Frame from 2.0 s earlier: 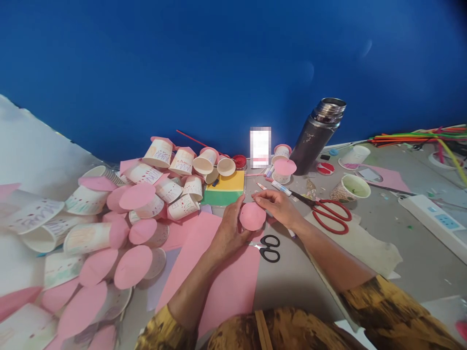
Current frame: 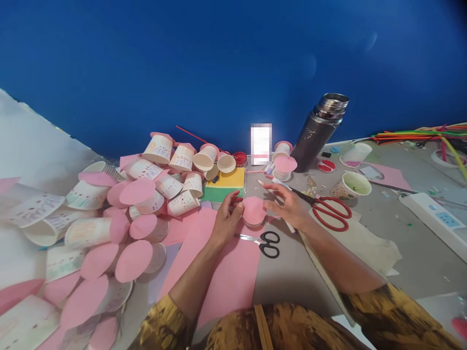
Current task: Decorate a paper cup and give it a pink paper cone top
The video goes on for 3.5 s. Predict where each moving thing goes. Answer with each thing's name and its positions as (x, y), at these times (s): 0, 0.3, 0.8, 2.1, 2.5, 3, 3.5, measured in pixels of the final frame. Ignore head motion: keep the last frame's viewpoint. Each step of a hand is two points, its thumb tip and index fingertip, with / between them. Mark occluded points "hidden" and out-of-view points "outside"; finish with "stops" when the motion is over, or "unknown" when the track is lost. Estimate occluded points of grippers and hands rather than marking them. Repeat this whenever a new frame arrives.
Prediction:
decorated paper cup with pink paper top: (253, 214) (253, 214) (253, 214) (243, 208) (245, 214) (243, 227) (255, 197)
left hand: (242, 202)/(240, 193) (247, 204)/(241, 193) (247, 207)/(239, 193) (236, 209)/(238, 207) (227, 207)/(225, 193) (231, 211)/(235, 217) (209, 197)/(221, 193)
right hand: (263, 201)/(263, 189) (258, 210)/(260, 189) (258, 214)/(259, 190) (259, 209)/(259, 211) (263, 215)/(269, 224) (262, 224)/(264, 233) (265, 205)/(269, 216)

